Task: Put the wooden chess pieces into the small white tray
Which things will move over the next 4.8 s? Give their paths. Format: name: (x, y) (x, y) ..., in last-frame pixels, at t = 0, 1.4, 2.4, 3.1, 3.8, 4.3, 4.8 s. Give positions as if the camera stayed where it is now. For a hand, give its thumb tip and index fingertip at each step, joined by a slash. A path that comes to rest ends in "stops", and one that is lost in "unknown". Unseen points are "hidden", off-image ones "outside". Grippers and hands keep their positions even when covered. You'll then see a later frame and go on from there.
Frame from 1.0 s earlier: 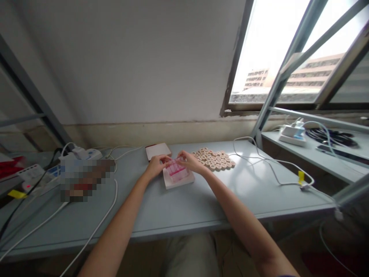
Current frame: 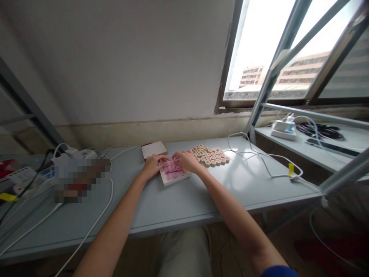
round wooden chess piece: hidden (176, 159) (167, 164) hidden hidden hidden hidden
round wooden chess piece: hidden hidden (188, 154) (177, 159) hidden hidden hidden
round wooden chess piece: hidden hidden hidden hidden (188, 154) (178, 159) (175, 165)
right hand: (176, 162)/(173, 158) (178, 163)/(174, 158) (190, 155)/(191, 153) (177, 163)/(176, 159) (188, 155)/(186, 155) (179, 160)/(176, 157) (179, 165)/(179, 164)

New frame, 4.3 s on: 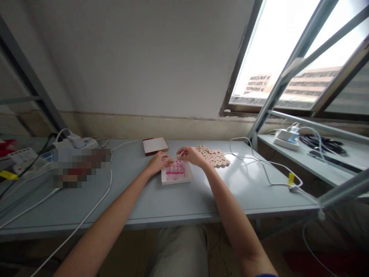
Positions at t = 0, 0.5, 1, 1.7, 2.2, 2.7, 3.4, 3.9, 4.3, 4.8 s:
round wooden chess piece: hidden hidden hidden (196, 160) (186, 158) (187, 160) (182, 162) stops
round wooden chess piece: hidden hidden hidden hidden hidden hidden (194, 154) (175, 161) (171, 162) hidden
left hand: (171, 161)/(170, 159) (170, 161)/(169, 159) (174, 169)/(171, 156) (166, 162)/(165, 158) (167, 158)/(167, 158) (168, 159)/(168, 158) (167, 158)/(167, 159) (168, 158)/(168, 158) (168, 160)/(169, 158) (167, 167)/(169, 158)
right hand: (179, 157)/(177, 154) (179, 163)/(179, 162) (181, 161)/(177, 161) (199, 163)/(197, 157) (186, 162)/(185, 158) (183, 165)/(185, 162) (194, 157)/(194, 153) (176, 162)/(176, 158) (174, 160)/(172, 157) (182, 157)/(180, 156)

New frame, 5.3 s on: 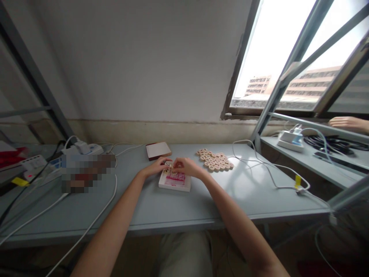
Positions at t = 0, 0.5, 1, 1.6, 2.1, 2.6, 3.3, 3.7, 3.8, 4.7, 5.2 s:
round wooden chess piece: hidden hidden (197, 157) (187, 158) (179, 169) hidden hidden hidden hidden (179, 170) (179, 170)
round wooden chess piece: hidden hidden hidden hidden hidden (201, 159) (186, 165) (185, 169) stops
round wooden chess piece: hidden hidden hidden hidden hidden hidden hidden hidden hidden (194, 160) (169, 175)
left hand: (169, 168)/(172, 162) (171, 166)/(171, 163) (174, 171)/(173, 164) (173, 164)/(170, 162) (176, 169)/(176, 163) (178, 171)/(175, 163) (177, 171)/(176, 163) (177, 171)/(175, 163) (176, 171)/(175, 163) (176, 170)/(175, 163) (173, 166)/(175, 164)
right hand: (174, 170)/(174, 169) (177, 173)/(177, 172) (196, 160)/(196, 154) (188, 159)/(188, 155) (182, 174)/(181, 171) (202, 159)/(202, 155) (188, 166)/(186, 163) (187, 172)/(185, 170) (186, 172)/(185, 170) (195, 161)/(193, 159) (174, 178)/(169, 173)

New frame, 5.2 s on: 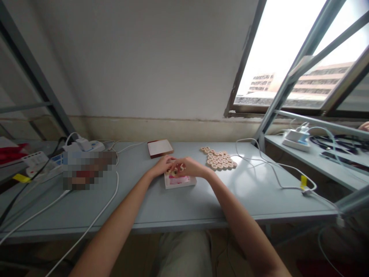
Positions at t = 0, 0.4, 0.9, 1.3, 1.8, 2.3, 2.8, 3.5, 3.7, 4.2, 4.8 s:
round wooden chess piece: hidden hidden hidden (199, 152) (189, 156) (174, 178) (174, 179) (174, 176) stops
left hand: (176, 163)/(177, 161) (175, 162)/(177, 161) (176, 163)/(177, 161) (176, 163)/(176, 161) (176, 163)/(176, 161) (141, 154)/(142, 150) unknown
right hand: (176, 176)/(172, 171) (173, 178)/(174, 176) (194, 154)/(194, 148) (199, 156)/(200, 152) (189, 157)/(190, 154) (180, 176)/(177, 175) (181, 176)/(179, 176) stops

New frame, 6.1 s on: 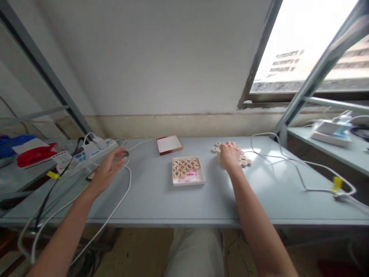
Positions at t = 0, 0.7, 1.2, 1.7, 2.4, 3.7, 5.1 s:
round wooden chess piece: hidden (210, 155) (192, 170) (189, 171) (189, 167) (189, 167) hidden
round wooden chess piece: hidden hidden hidden hidden hidden (216, 156) (177, 175)
left hand: (127, 159)/(127, 147) (185, 158)/(186, 156) (182, 157)/(183, 158) (182, 156)/(182, 157) (179, 154)/(179, 154) (185, 158)/(185, 153) (181, 156)/(182, 155)
right hand: (220, 149)/(220, 149) (210, 154)/(211, 153) (193, 175)/(190, 169) (192, 176)/(189, 170) (211, 152)/(211, 146) (215, 154)/(217, 152) (180, 176)/(176, 174)

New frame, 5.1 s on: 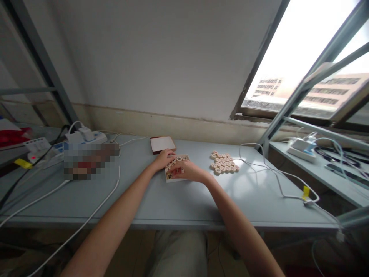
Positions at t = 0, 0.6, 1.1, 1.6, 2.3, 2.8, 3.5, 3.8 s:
round wooden chess piece: hidden hidden (195, 162) (181, 173) (178, 175) stops
round wooden chess piece: hidden hidden hidden hidden (209, 159) (189, 168) (186, 172) (186, 173)
left hand: (175, 157)/(176, 156) (175, 157)/(176, 156) (176, 157)/(176, 156) (175, 157)/(176, 156) (177, 157)/(177, 156) (171, 153)/(172, 151) (115, 148)/(115, 146) (95, 152)/(98, 148)
right hand: (174, 176)/(169, 173) (190, 162)/(193, 161) (194, 166)/(194, 162) (181, 174)/(181, 171) (210, 159)/(209, 159) (189, 172)/(187, 167) (188, 171)/(188, 175) (188, 170)/(187, 173)

